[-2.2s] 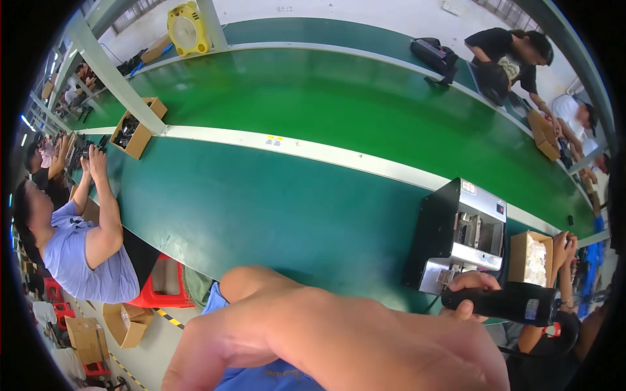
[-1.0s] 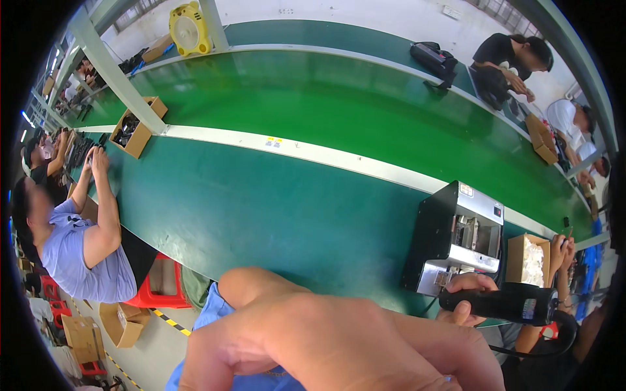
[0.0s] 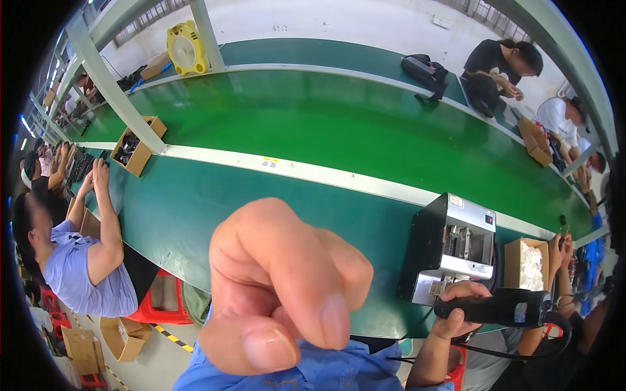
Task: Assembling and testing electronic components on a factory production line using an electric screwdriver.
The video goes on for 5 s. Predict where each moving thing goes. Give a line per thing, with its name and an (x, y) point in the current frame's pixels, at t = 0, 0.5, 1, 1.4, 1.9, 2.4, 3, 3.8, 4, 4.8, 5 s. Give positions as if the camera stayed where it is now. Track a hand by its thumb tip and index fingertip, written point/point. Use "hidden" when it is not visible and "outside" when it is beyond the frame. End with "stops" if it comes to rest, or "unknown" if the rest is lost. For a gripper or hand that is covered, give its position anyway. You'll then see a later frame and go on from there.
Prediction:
left hand: (309, 347)/(326, 298) (264, 362)/(290, 306) outside outside outside outside/(450, 379) (386, 382)/(419, 360) outside outside outside outside
right hand: (458, 312)/(479, 282) (458, 311)/(479, 281) (458, 311)/(478, 281) (458, 311)/(478, 281) (458, 311)/(478, 281) (457, 312)/(478, 282) (447, 311)/(468, 281) (439, 313)/(465, 281) stops

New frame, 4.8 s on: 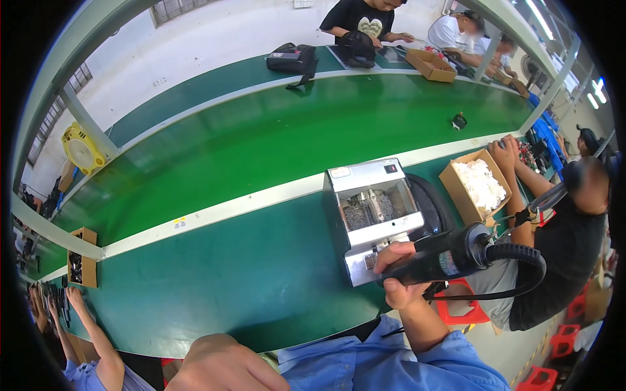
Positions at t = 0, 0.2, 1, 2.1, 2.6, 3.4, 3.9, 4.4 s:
black electric screwdriver: (437, 258) (437, 258) (421, 262) (435, 263) stops
right hand: (383, 288)/(395, 243) (382, 288)/(393, 242) (370, 287)/(384, 249) (384, 288)/(394, 245) stops

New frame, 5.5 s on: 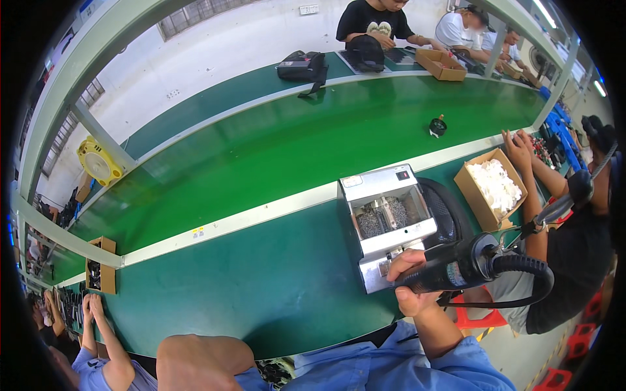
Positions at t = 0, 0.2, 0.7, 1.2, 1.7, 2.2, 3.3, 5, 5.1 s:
black electric screwdriver: (449, 268) (449, 268) (449, 267) (450, 268) (450, 268) (450, 267) (451, 268) (472, 276) (471, 278)
left hand: outside outside outside outside outside outside outside (218, 331)/(261, 304) (234, 291)/(269, 264)
right hand: (394, 295)/(407, 251) (395, 295)/(407, 251) (394, 297)/(407, 251) (394, 297)/(407, 251) (395, 297)/(408, 251) (394, 295)/(407, 251) (396, 296)/(408, 250) (478, 306)/(432, 242) (477, 312)/(429, 248)

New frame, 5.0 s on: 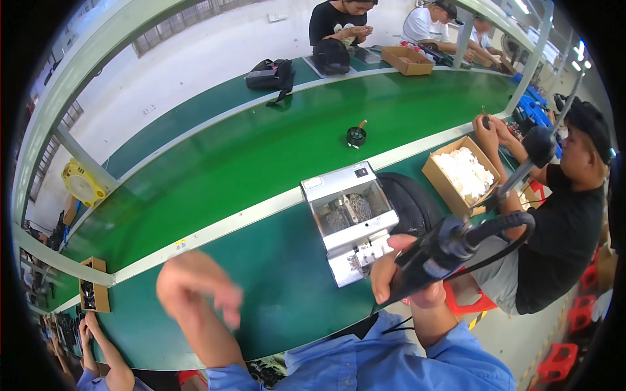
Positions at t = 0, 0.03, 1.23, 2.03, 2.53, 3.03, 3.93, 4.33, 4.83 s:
black electric screwdriver: (430, 262) (430, 265) (443, 257) (426, 216) (426, 294) (397, 305) (381, 311) (407, 288) (412, 222)
round black component with red wires: (356, 137) (356, 137) (312, 143) (294, 314) (325, 311) (327, 312) (327, 312) (316, 325) (313, 317)
left hand: (197, 332)/(231, 305) (207, 295)/(236, 268) (313, 140)/(314, 146) (297, 301)/(300, 291) (327, 305)/(330, 292) (331, 310)/(332, 296) (329, 309)/(334, 297) (324, 322)/(328, 305) (318, 315)/(318, 301)
right hand: (440, 291)/(386, 234) (440, 297)/(384, 239) (429, 287)/(405, 226) (440, 252)/(396, 171) (461, 315)/(404, 237) (423, 337)/(371, 252) (391, 344)/(342, 274) (444, 307)/(373, 242) (427, 261)/(390, 176)

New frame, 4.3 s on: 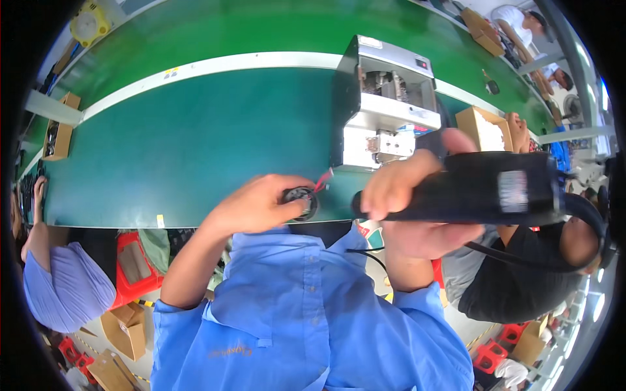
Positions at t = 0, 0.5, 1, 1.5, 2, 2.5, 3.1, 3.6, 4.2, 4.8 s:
black electric screwdriver: (465, 191) (495, 127) (470, 216) (455, 206) (456, 207) (455, 207) (448, 207) (437, 210) (475, 181) (457, 160)
round black component with red wires: (300, 202) (300, 190) (330, 202) (333, 203) (333, 204) (334, 203) (334, 203) (332, 204) (309, 187) (136, 144)
left hand: (307, 204)/(317, 189) (303, 194)/(307, 180) (333, 204)/(339, 193) (336, 203)/(343, 194) (337, 204)/(343, 195) (338, 203)/(344, 194) (338, 204)/(343, 194) (335, 204)/(344, 204) (301, 192)/(319, 175) (130, 146)/(137, 141)
right hand: (492, 236)/(449, 119) (511, 167)/(480, 80) (491, 272)/(483, 140) (464, 262)/(449, 134) (462, 265)/(453, 136) (471, 259)/(460, 134) (462, 261)/(442, 137) (435, 257)/(419, 153) (502, 231)/(480, 123) (425, 172)/(456, 119)

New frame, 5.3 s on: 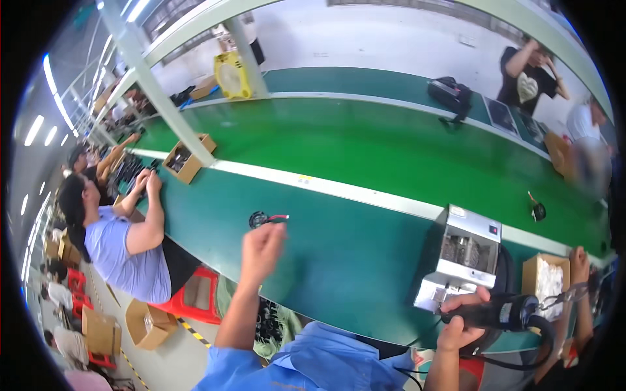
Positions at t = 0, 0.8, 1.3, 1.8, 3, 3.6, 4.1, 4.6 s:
black electric screwdriver: (491, 314) (495, 312) (482, 309) (502, 315) (499, 337) (501, 316) (496, 337) (524, 308)
round black component with red wires: (538, 211) (538, 211) (538, 211) (538, 211) (512, 196) (400, 211) (353, 293) (388, 318)
left hand: (277, 227)/(282, 238) (392, 231)/(395, 229) (392, 236)/(396, 229) (397, 228)/(402, 225) (516, 200)/(511, 204) (390, 208)/(394, 210) (359, 287)/(368, 282) (384, 316)/(392, 309)
right hand: (456, 322)/(482, 286) (470, 322)/(471, 287) (468, 318)/(485, 282) (467, 318)/(478, 294) (474, 339)/(474, 312) (465, 326)/(487, 288) (484, 367)/(514, 289) (520, 344)/(531, 257)

